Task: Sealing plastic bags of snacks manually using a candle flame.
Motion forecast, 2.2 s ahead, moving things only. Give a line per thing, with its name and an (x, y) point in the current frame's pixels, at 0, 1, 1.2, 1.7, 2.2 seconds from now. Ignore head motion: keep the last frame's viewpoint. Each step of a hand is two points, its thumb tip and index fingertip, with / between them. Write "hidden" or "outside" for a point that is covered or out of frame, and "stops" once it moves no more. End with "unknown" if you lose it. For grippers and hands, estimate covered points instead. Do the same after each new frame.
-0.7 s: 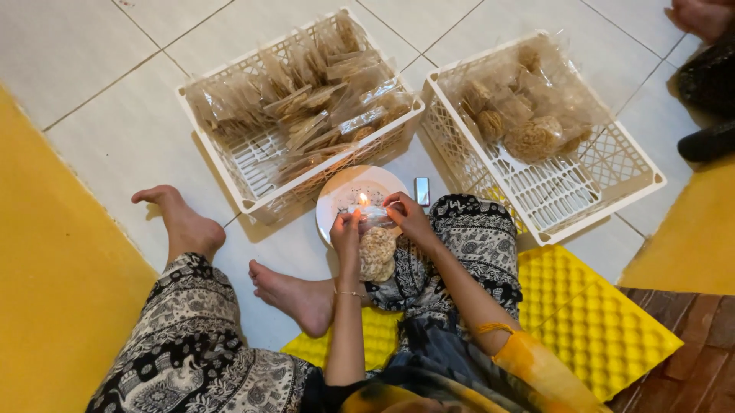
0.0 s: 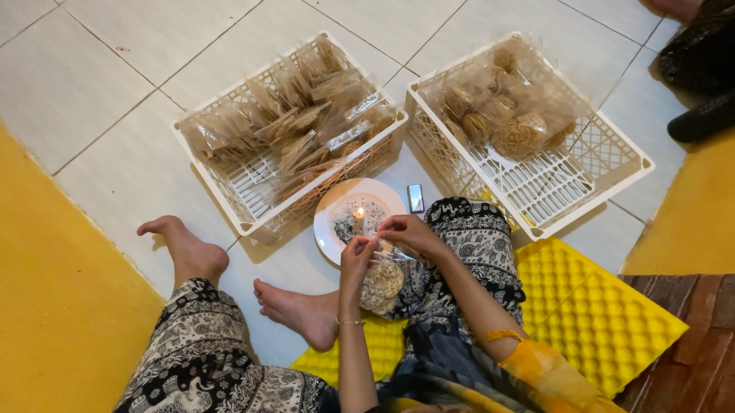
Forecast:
left hand: (376, 240)/(374, 243) (368, 233)/(366, 237) (363, 232)/(362, 236) (367, 234)/(367, 237) (371, 239)/(370, 241)

